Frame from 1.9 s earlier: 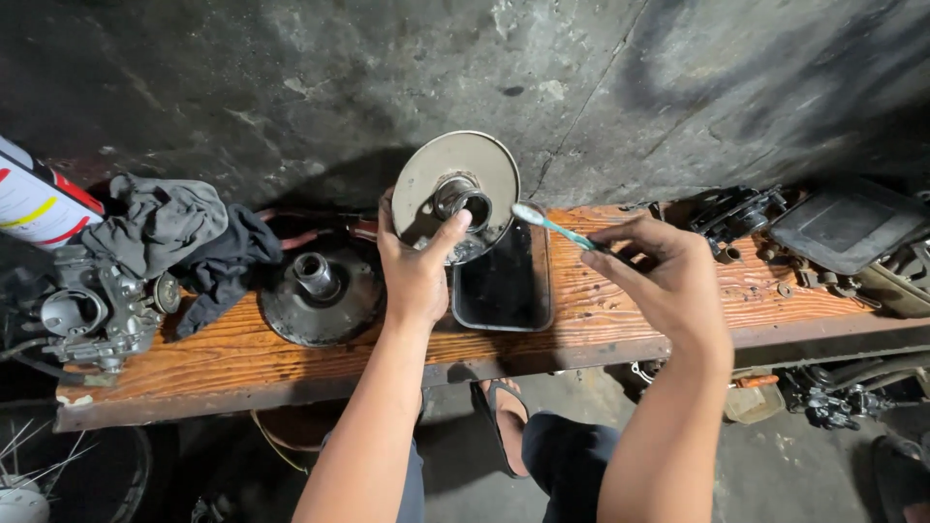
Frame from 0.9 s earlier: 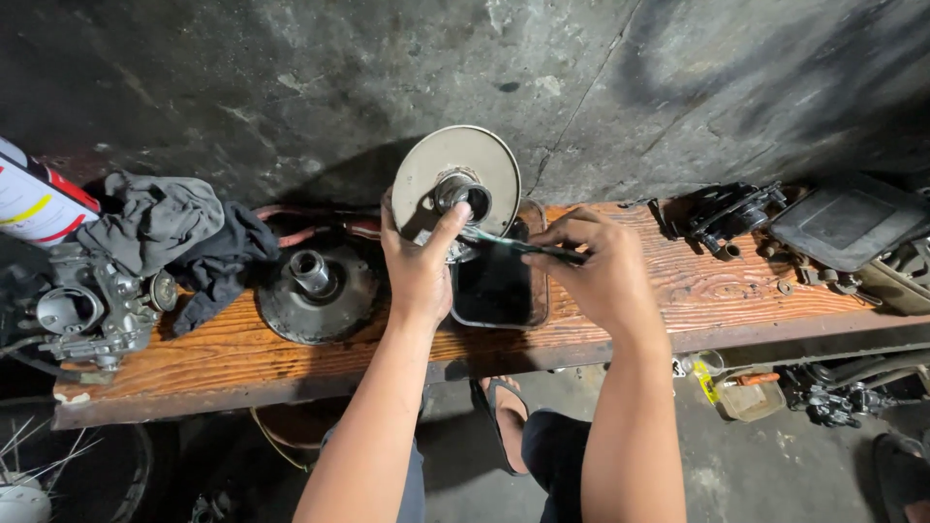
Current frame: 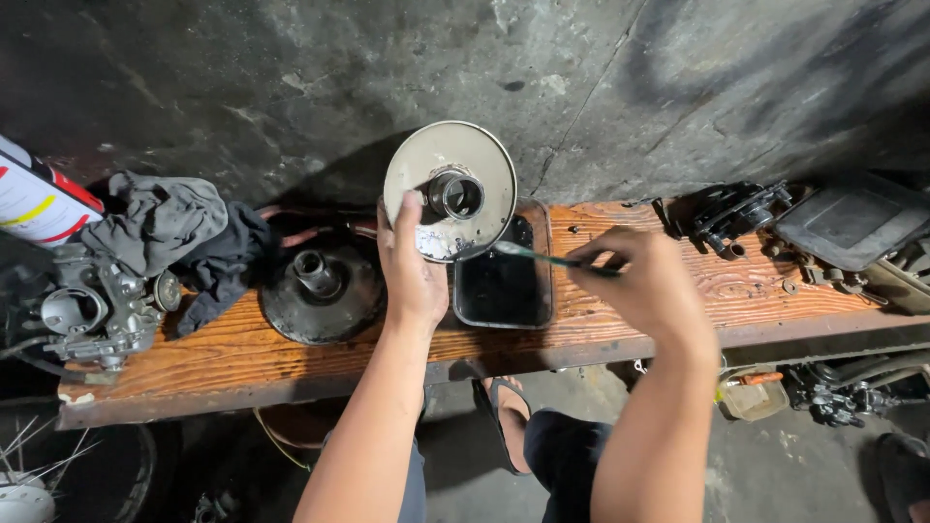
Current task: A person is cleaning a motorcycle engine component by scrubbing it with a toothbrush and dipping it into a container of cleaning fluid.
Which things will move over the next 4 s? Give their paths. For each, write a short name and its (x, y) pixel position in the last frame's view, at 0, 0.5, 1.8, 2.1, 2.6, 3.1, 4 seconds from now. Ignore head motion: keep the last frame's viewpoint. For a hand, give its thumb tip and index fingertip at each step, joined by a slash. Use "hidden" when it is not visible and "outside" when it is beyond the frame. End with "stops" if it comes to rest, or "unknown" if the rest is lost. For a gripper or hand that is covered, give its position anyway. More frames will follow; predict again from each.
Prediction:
green and white toothbrush: (558, 260) (526, 246) (559, 274) (509, 292) (493, 314) (520, 305) (546, 292)
left hand: (416, 186)/(409, 169) (378, 192)/(417, 162) (405, 217)/(408, 181) (412, 219)/(407, 170) (426, 227)/(406, 191) (411, 226)/(401, 177) (395, 225)/(384, 179)
right hand: (575, 276)/(572, 257) (537, 258)/(540, 242) (586, 298)/(571, 285) (524, 306)/(507, 295) (501, 326)/(498, 317) (526, 310)/(523, 302) (556, 312)/(544, 287)

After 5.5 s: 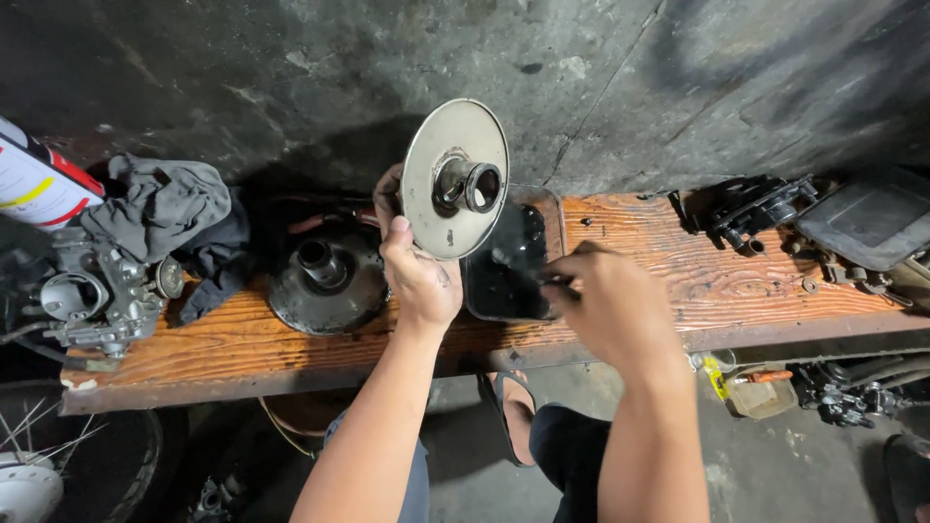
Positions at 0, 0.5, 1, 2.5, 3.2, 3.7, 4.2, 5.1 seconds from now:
light metal pulley disc with hub: (458, 180) (473, 182) (474, 181) (474, 180) (478, 180) (476, 178) (473, 178) (463, 178)
green and white toothbrush: (549, 279) (575, 197) (556, 240) (561, 238) (558, 256) stops
left hand: (402, 216)/(401, 165) (409, 209)/(415, 163) (410, 207)/(414, 161) (417, 220)/(417, 168) (419, 219)/(423, 171) (421, 219)/(419, 169) (419, 222)/(417, 173) (399, 209)/(399, 163)
right hand: (553, 290)/(549, 281) (582, 205)/(578, 193) (571, 254)/(564, 241) (578, 246)/(565, 236) (573, 271)/(565, 264) (568, 271)/(558, 263) (577, 268)/(571, 256) (563, 280)/(556, 265)

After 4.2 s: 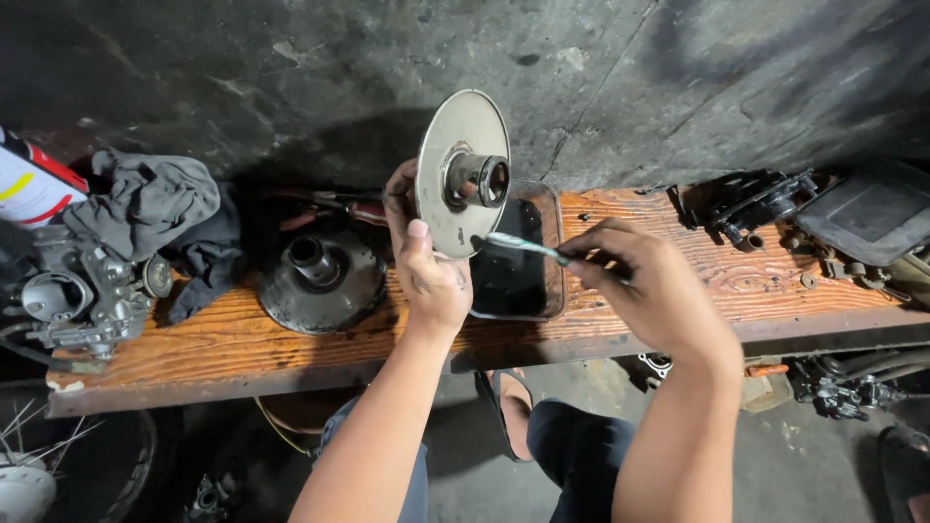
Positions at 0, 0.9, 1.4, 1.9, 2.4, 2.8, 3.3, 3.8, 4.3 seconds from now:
light metal pulley disc with hub: (465, 174) (455, 175) (466, 181) (480, 181) (471, 179) (473, 181) (497, 194) (519, 239) (493, 193)
green and white toothbrush: (555, 256) (553, 258) (527, 254) (514, 225) (558, 239) (604, 228) (588, 177) (525, 211) (610, 226)
left hand: (410, 220)/(407, 169) (389, 206)/(388, 159) (401, 205)/(403, 159) (416, 210)/(422, 160) (397, 202)/(409, 161) (398, 198)/(412, 162) (433, 202)/(445, 171) (466, 219)/(481, 194) (419, 200)/(452, 163)
right hand: (571, 266)/(566, 253) (557, 277)/(551, 262) (542, 267)/(531, 251) (522, 250)/(518, 226) (561, 252)/(563, 243) (617, 239)/(607, 226) (596, 186)/(597, 175) (546, 210)/(536, 206) (619, 237)/(620, 229)

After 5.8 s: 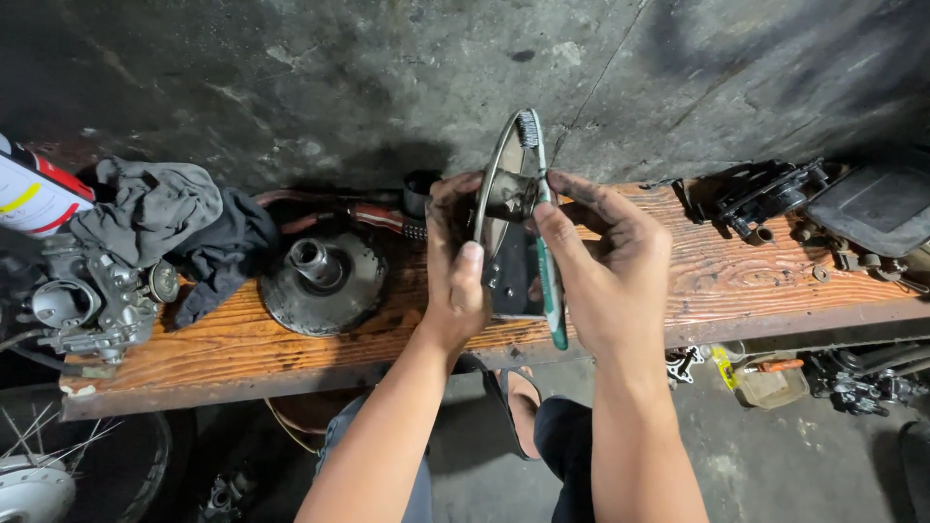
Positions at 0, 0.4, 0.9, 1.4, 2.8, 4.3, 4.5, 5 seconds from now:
light metal pulley disc with hub: (503, 192) (491, 186) (451, 171) (448, 173) (495, 189) (504, 188) (508, 190) (522, 198)
green and white toothbrush: (545, 232) (513, 258) (492, 306) (566, 236) (549, 215) (572, 176) (579, 176) (588, 171)
left hand: (471, 241)/(478, 187) (462, 231)/(462, 180) (398, 214)/(406, 165) (396, 210)/(406, 159) (499, 236)/(450, 235) (502, 245)/(443, 239) (508, 251)/(447, 238) (513, 251)/(469, 226)
right hand: (542, 206)/(548, 180) (502, 247)/(511, 212) (485, 322)/(480, 290) (570, 260)/(574, 228) (548, 252)/(561, 240) (564, 190)/(550, 189) (563, 192)/(553, 199) (540, 197)/(553, 201)

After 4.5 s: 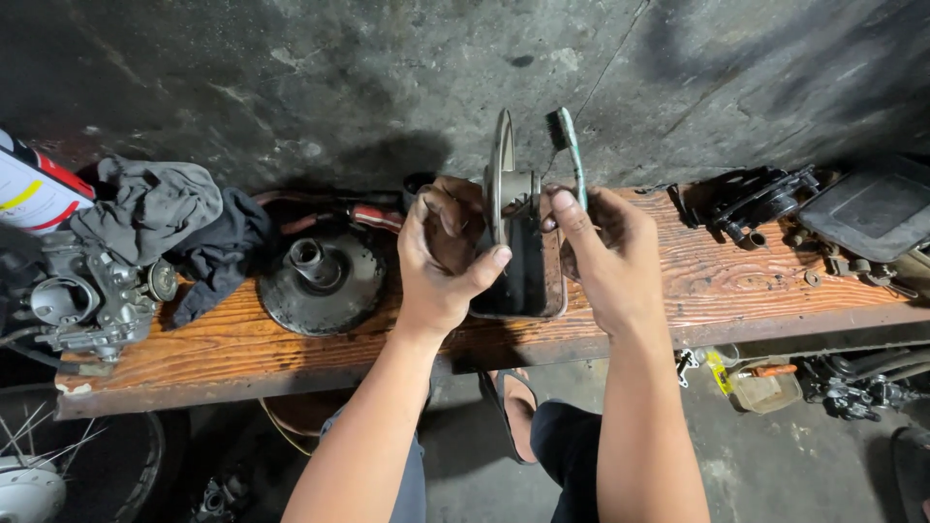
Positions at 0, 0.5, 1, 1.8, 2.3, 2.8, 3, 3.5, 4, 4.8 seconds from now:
light metal pulley disc with hub: (509, 190) (522, 198) (506, 211) (480, 219) (473, 217) (475, 213) (470, 213) (467, 215) (467, 217) (477, 227)
green and white toothbrush: (578, 177) (587, 173) (581, 188) (545, 245) (576, 221) (549, 258) (554, 240) (540, 259) (565, 227) (537, 263)
left hand: (508, 250)/(448, 237) (513, 250)/(470, 225) (528, 296)/(495, 157) (517, 309)/(443, 135) (504, 291)/(433, 141) (496, 268)/(434, 148) (511, 272)/(417, 143) (525, 287)/(412, 143) (529, 284)/(410, 148) (533, 292)/(450, 193)
right hand: (562, 193)/(552, 200) (539, 197)/(552, 201) (524, 236)/(543, 188) (543, 263)/(542, 250) (593, 248)/(586, 227) (556, 272)/(553, 258) (562, 256)/(558, 237) (554, 283)/(548, 261) (580, 250)/(574, 228) (552, 289)/(549, 265)

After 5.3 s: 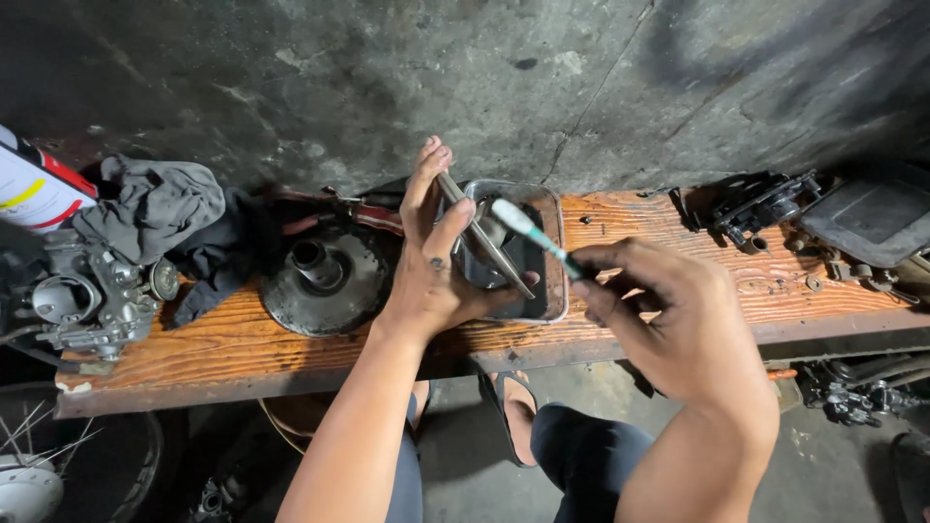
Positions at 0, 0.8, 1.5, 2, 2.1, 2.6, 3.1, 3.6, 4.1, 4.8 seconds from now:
light metal pulley disc with hub: (485, 235) (456, 211) (462, 208) (462, 211) (463, 211) (478, 216) (482, 226) (486, 229) (485, 226) (473, 220)
green and white toothbrush: (561, 256) (544, 258) (541, 253) (561, 224) (562, 231) (567, 212) (561, 233) (553, 245) (561, 249) (565, 255)
left hand: (538, 275)/(470, 209) (485, 275)/(400, 137) (459, 233)/(428, 147) (421, 224)/(442, 157) (409, 216)/(449, 155) (403, 178)/(478, 175) (392, 182)/(520, 196) (398, 182)/(524, 195) (398, 182)/(517, 189) (405, 212)/(508, 176)
right hand: (580, 290)/(572, 263) (552, 270)/(547, 252) (558, 268)/(545, 248) (572, 232)/(563, 216) (574, 236)/(563, 226) (575, 220)/(570, 208) (586, 238)/(573, 226) (581, 248)/(563, 234) (583, 252)/(565, 235) (556, 264)/(557, 256)

